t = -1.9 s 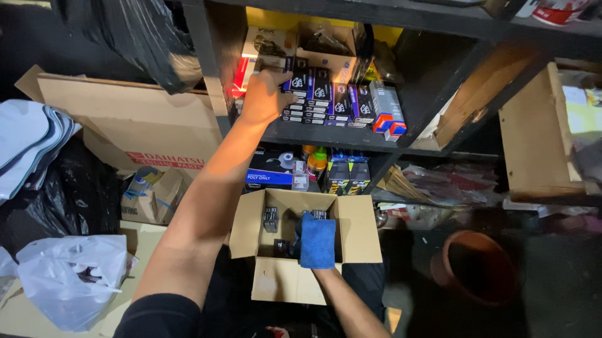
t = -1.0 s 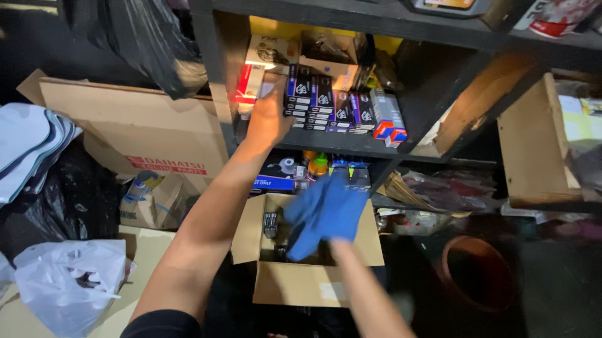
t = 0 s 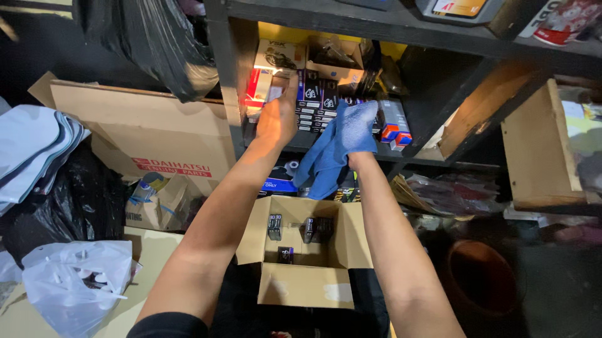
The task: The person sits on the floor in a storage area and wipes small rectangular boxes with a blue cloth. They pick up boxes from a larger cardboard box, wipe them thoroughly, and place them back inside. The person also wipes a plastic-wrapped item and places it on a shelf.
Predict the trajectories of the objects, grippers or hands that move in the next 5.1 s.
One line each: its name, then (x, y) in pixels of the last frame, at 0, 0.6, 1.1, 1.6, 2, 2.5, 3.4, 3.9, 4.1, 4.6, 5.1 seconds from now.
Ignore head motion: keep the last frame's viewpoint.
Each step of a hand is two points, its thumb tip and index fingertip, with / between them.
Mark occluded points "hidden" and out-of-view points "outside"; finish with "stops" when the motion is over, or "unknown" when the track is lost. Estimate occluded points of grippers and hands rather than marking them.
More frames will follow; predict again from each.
blue cloth: (339, 146) (338, 143) (336, 147) (344, 162) (342, 229) (335, 236) (339, 237) (342, 234) (342, 229) (343, 208) (330, 183)
small black and purple box: (277, 226) (277, 226) (277, 226) (277, 226) (277, 226) (284, 227) (294, 229) (303, 246) (307, 225) (316, 216) hidden
left hand: (285, 114)/(293, 67) (302, 108)/(303, 87) (299, 109)/(299, 88) (286, 144)/(273, 119) (254, 214)/(259, 208) (287, 235)/(284, 226) (287, 222)/(281, 221) (297, 236)/(293, 230) (299, 225)/(298, 212) (307, 204)/(329, 191) (314, 177)/(323, 161)
right hand: (349, 105)/(345, 107) (332, 121)/(338, 112) (335, 123)/(339, 115) (348, 147)/(353, 143) (331, 220)/(335, 219) (323, 220)/(324, 219) (329, 218)/(325, 217) (331, 214)/(328, 214) (331, 207)/(329, 207) (332, 180)/(326, 186) (312, 171)/(310, 164)

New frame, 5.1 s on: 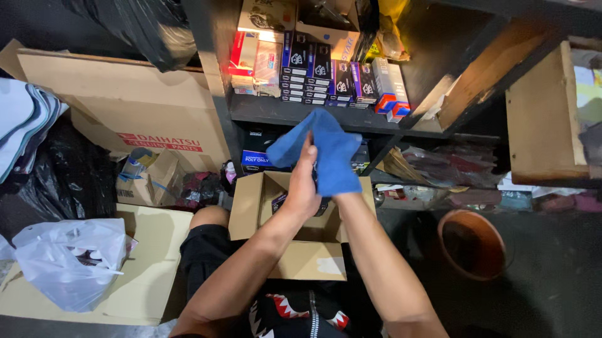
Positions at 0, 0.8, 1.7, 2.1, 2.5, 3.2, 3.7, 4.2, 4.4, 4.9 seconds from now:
blue cloth: (325, 150) (330, 173) (330, 179) (330, 176) (333, 171) (353, 162) (345, 162) (332, 168) (341, 159) (335, 155)
small black and purple box: hidden hidden hidden hidden (309, 176) (324, 168) (311, 169) (311, 179) (316, 173) (320, 184)
left hand: (306, 143)/(317, 126) (290, 151)/(321, 134) (301, 146)/(329, 138) (296, 143)/(328, 139) (287, 146)/(312, 132) (301, 150)/(315, 134) (282, 150)/(310, 153) (300, 153)/(311, 153) (299, 153)/(312, 153) (317, 164)/(314, 141)
right hand: (305, 137)/(303, 130) (309, 147)/(309, 141) (337, 148)/(329, 137) (330, 149)/(323, 142) (318, 152)/(315, 142) (348, 138)/(336, 135) (340, 157)/(340, 149) (343, 155)/(338, 150) (345, 148)/(336, 146) (333, 147)/(330, 140)

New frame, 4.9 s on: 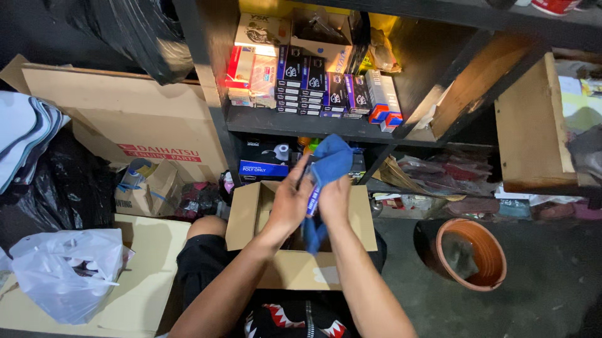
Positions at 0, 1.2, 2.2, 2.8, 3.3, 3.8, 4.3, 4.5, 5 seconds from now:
blue cloth: (328, 169) (321, 177) (305, 184) (348, 196) (316, 211) (306, 213) (306, 204) (300, 228) (324, 179)
small black and purple box: (312, 197) (300, 166) (297, 166) (295, 180) (294, 175) (293, 170) (291, 165) (290, 169) (305, 171)
left hand: (310, 178)/(307, 156) (306, 172)/(290, 150) (285, 162)/(299, 146) (278, 153)/(301, 140) (299, 165)/(297, 143) (290, 159)/(299, 150) (279, 161)/(294, 147) (277, 163)/(291, 148) (306, 176)/(308, 180)
right hand: (325, 162)/(323, 154) (333, 184)/(318, 162) (305, 201)/(307, 175) (358, 168)/(345, 157) (309, 187)/(301, 169) (286, 188)/(291, 164) (275, 196)/(285, 176) (269, 207)/(282, 173) (301, 174)/(303, 168)

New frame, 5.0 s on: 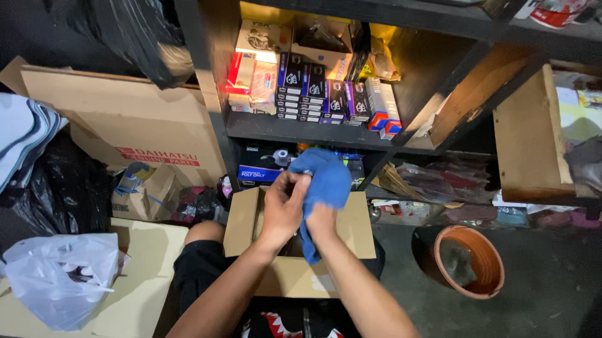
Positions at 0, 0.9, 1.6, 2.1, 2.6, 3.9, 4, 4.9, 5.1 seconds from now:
blue cloth: (325, 183) (311, 185) (309, 207) (306, 212) (320, 203) (304, 190) (313, 177) (293, 182) (305, 169)
small black and purple box: (306, 175) (297, 175) (294, 167) (274, 168) (298, 177) (283, 160) (282, 160) (276, 161) (277, 159)
left hand: (306, 180)/(308, 184) (292, 172)/(296, 173) (294, 169)/(287, 152) (253, 152)/(269, 144) (288, 161)/(289, 156) (275, 151)/(301, 139) (284, 156)/(312, 152) (273, 152)/(298, 148) (281, 153)/(305, 157)
right hand: (301, 178)/(303, 172) (301, 179)/(301, 169) (301, 189)/(295, 177) (294, 198)/(297, 181) (304, 191)/(307, 184) (288, 205)/(294, 166) (290, 201)/(290, 168) (285, 203)/(288, 170) (289, 202)/(289, 179)

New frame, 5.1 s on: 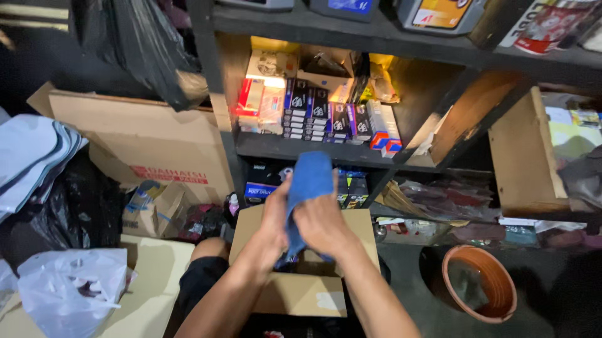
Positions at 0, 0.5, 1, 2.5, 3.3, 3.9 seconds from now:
blue cloth: (309, 186) (303, 192) (315, 211) (311, 203) (312, 203) (297, 189)
left hand: (287, 172)/(309, 175) (280, 163)/(304, 159) (296, 170)/(312, 183) (258, 165)/(282, 163) (261, 174)/(276, 168) (269, 178)/(279, 177)
right hand: (294, 218)/(294, 196) (292, 215)/(296, 176) (315, 184)/(319, 186) (302, 230)/(297, 217) (302, 204)/(307, 192) (299, 209)/(292, 196)

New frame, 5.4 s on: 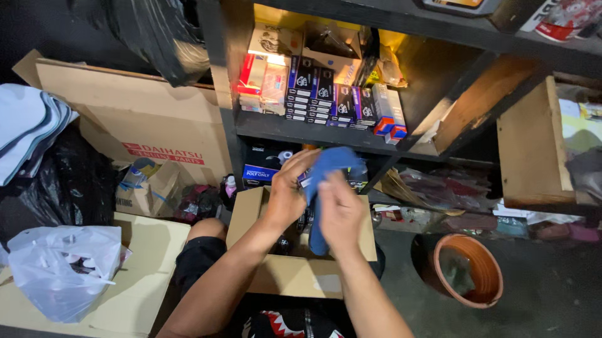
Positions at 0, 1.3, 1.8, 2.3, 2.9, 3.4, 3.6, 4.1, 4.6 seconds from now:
blue cloth: (327, 174) (318, 190) (303, 216) (324, 200) (317, 216) (315, 218) (314, 220) (339, 206) (327, 165)
small black and purple box: (306, 178) hidden hidden (299, 175) (320, 182) (318, 179) (316, 181) (351, 133) (328, 89)
left hand: (313, 177)/(318, 157) (314, 186)/(325, 160) (306, 183)/(320, 157) (314, 176)/(311, 154) (329, 202)/(316, 166) (331, 189)/(309, 163) (323, 191)/(302, 169) (312, 148)/(307, 116) (311, 112)/(307, 87)
right hand: (330, 183)/(332, 170) (318, 203)/(322, 190) (316, 198)/(316, 185) (337, 181)/(342, 164) (335, 177)/(327, 163) (335, 188)/(344, 177) (315, 199)/(339, 180) (358, 152)/(367, 142) (331, 120)/(336, 99)

